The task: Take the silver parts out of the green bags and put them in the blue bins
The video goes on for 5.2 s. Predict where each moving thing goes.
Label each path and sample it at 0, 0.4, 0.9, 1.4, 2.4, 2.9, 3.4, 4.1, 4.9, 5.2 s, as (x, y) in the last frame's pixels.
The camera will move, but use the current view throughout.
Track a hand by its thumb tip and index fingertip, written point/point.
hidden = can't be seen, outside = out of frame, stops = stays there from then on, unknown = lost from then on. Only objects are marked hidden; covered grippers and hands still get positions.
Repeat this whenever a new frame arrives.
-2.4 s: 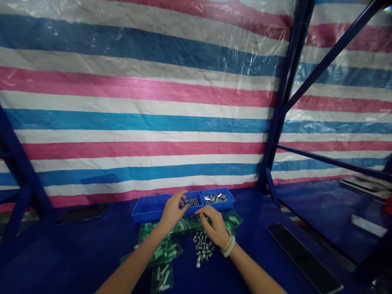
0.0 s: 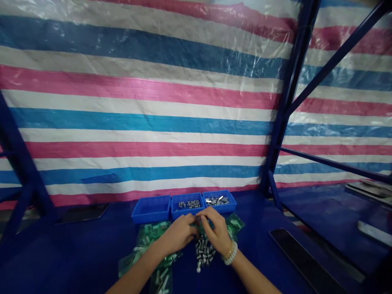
left hand: (194, 238)/(198, 240) (193, 234)/(196, 236) (192, 225)/(190, 221) (193, 223)/(193, 220) (199, 236)/(202, 237) (191, 220)/(192, 218) (193, 222)/(192, 218) (191, 203)/(192, 197) (177, 212)/(177, 210) (177, 212)/(177, 211)
right hand: (203, 216)/(196, 218) (203, 218)/(196, 219) (197, 224)/(192, 225) (197, 225)/(192, 228) (211, 208)/(204, 209) (202, 218)/(196, 215) (198, 223)/(194, 224) (209, 206)/(205, 211) (218, 237)/(215, 233) (213, 236)/(215, 234)

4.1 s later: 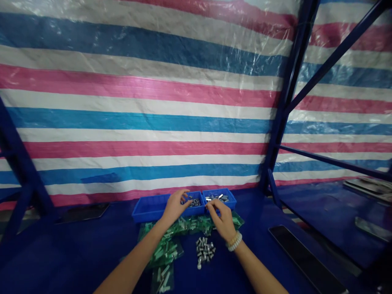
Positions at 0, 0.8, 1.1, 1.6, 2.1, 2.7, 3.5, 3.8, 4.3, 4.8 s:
small silver part: hidden hidden hidden (194, 206) (193, 217) hidden hidden hidden hidden hidden
left hand: (191, 202)/(192, 196) (177, 211)/(177, 209) (177, 211)/(177, 209) (187, 213)/(190, 207) (192, 220)/(192, 215) (190, 197)/(192, 194) (166, 212)/(171, 204) (174, 213)/(180, 206) (187, 221)/(188, 216) (190, 221)/(190, 219)
right hand: (209, 205)/(206, 209) (218, 235)/(215, 231) (214, 234)/(215, 232) (200, 208)/(196, 206) (194, 217)/(193, 215) (201, 205)/(197, 210) (202, 216)/(197, 215) (199, 241)/(194, 242) (193, 225)/(191, 225) (194, 219)/(193, 220)

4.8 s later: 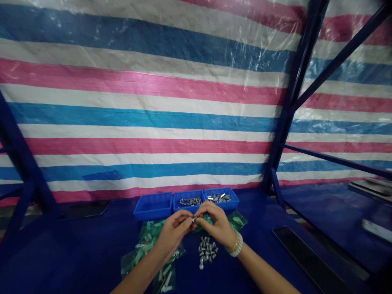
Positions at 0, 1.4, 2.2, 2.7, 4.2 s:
small silver part: hidden hidden (204, 216) (195, 218) (192, 224)
left hand: (192, 219)/(192, 218) (202, 218)/(204, 219) (197, 220)/(198, 210) (197, 222)/(195, 221) (192, 222)/(182, 224)
right hand: (197, 218)/(195, 219) (216, 227)/(213, 227) (207, 219)/(203, 218) (198, 218)/(195, 224) (196, 226)/(192, 220)

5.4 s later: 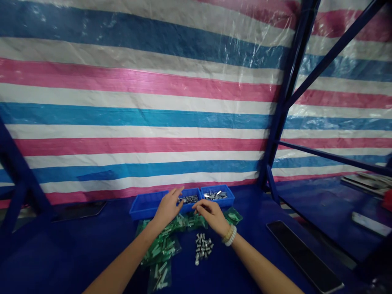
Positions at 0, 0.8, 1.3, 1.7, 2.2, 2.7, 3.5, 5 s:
round-ended silver part: (197, 262) (191, 233) (187, 218) (188, 220) (191, 215) hidden hidden hidden
left hand: (183, 200)/(188, 190) (191, 250)/(197, 251) (188, 221)/(185, 215) (189, 223)/(185, 216) (190, 217)/(191, 213) (195, 248)/(195, 241) (188, 221)/(184, 218) (201, 255)/(203, 252)
right hand: (196, 206)/(193, 211) (200, 204)/(196, 205) (193, 221)/(187, 218) (191, 221)/(189, 222) (194, 221)/(189, 225) (204, 205)/(197, 206) (192, 220)/(187, 220) (200, 209)/(195, 214)

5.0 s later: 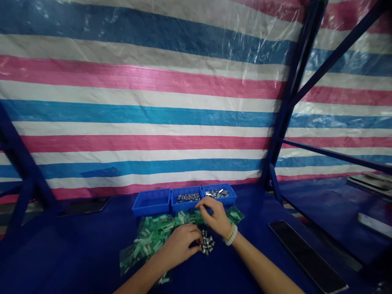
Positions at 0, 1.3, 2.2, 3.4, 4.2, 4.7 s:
left hand: (202, 251)/(204, 248) (191, 218)/(188, 206) (186, 193)/(188, 188) (191, 220)/(188, 220) (186, 191)/(189, 182) (197, 230)/(201, 232)
right hand: (202, 206)/(197, 211) (194, 217)/(191, 219) (202, 203)/(199, 211) (192, 220)/(192, 220) (207, 207)/(197, 205) (210, 201)/(203, 199)

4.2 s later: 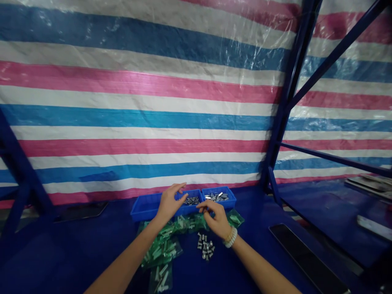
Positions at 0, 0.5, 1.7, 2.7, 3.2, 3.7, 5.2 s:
left hand: (185, 195)/(188, 186) (196, 235)/(201, 237) (190, 222)/(190, 219) (197, 244)/(199, 243) (195, 224)/(193, 218) (201, 232)/(196, 224) (194, 237)/(200, 232)
right hand: (206, 212)/(197, 210) (209, 205)/(202, 203) (192, 222)/(190, 226) (208, 205)/(202, 205) (200, 225)/(195, 217) (199, 225)/(198, 225) (206, 216)/(201, 215)

